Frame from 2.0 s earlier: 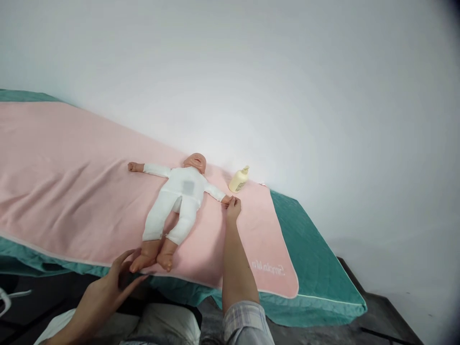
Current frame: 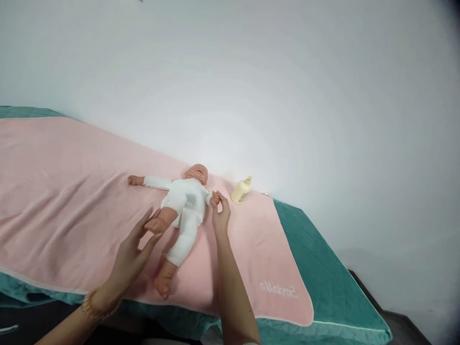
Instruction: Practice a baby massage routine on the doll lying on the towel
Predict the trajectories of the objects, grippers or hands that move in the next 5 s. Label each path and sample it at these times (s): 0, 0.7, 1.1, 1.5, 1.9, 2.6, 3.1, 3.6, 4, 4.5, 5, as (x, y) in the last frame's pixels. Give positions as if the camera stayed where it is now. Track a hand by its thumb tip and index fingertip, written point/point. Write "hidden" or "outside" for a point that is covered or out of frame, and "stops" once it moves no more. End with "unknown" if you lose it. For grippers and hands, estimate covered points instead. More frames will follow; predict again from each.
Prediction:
left hand: (157, 231)/(151, 209) (120, 288)/(121, 260) (137, 263)/(131, 234) (167, 216)/(156, 197) (168, 212)/(160, 194) (116, 282)/(121, 256) (133, 260)/(131, 233) (168, 210)/(164, 193) (149, 233)/(146, 212) (125, 281)/(129, 253) (143, 256)/(142, 230)
right hand: (214, 201)/(216, 193) (236, 209)/(234, 210) (237, 203)/(237, 203) (195, 203)/(192, 197) (194, 206)/(189, 199) (237, 210)/(236, 212) (231, 205)/(233, 204) (193, 209)/(186, 202) (207, 204)/(207, 195) (236, 207)/(233, 209) (227, 199)/(230, 197)

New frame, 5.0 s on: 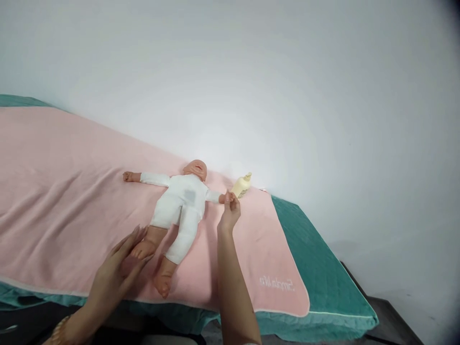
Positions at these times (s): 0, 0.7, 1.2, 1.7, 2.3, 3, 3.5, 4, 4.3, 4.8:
left hand: (143, 255)/(140, 229) (166, 215)/(157, 195) (132, 267)/(135, 241) (120, 280)/(124, 255) (153, 222)/(146, 200) (151, 223)/(146, 203) (118, 280)/(121, 253) (121, 279)/(124, 253) (145, 240)/(141, 218) (165, 201)/(152, 183)
right hand: (228, 196)/(231, 194) (196, 203)/(192, 195) (237, 201)/(236, 202) unknown

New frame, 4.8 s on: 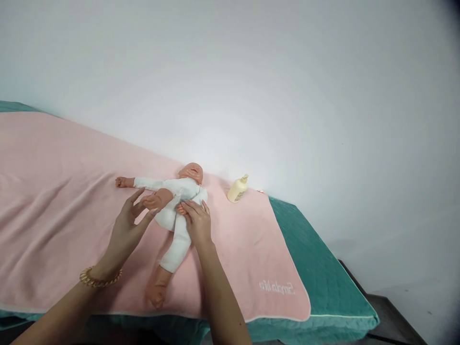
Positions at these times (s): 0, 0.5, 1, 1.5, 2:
left hand: (158, 207)/(145, 188) (127, 261)/(121, 231) unknown
right hand: (186, 211)/(179, 204) (227, 203)/(229, 201) (233, 213)/(232, 213) (224, 201)/(226, 198) (186, 209)/(180, 203)

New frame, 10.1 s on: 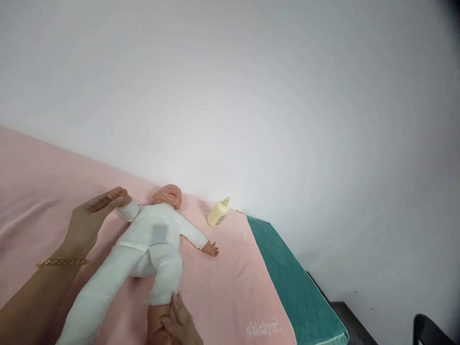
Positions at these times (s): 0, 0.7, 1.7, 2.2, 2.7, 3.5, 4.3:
right hand: (150, 339)/(162, 303) outside/(162, 326) (172, 273)/(181, 249) outside/(147, 338) unknown

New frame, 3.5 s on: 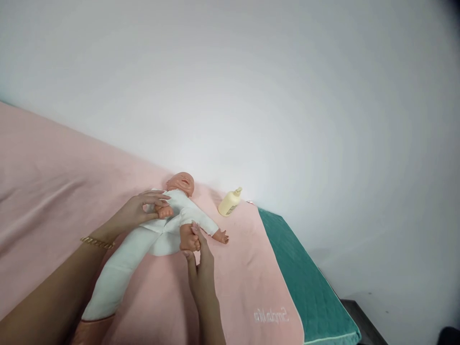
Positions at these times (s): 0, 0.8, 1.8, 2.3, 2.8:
left hand: (167, 213)/(168, 208) (104, 189)/(102, 189) (167, 214)/(170, 211) (147, 188)/(141, 180) unknown
right hand: (189, 249)/(195, 226) outside/(156, 326) (183, 248)/(189, 225) (176, 303)/(180, 275) outside/(148, 326)

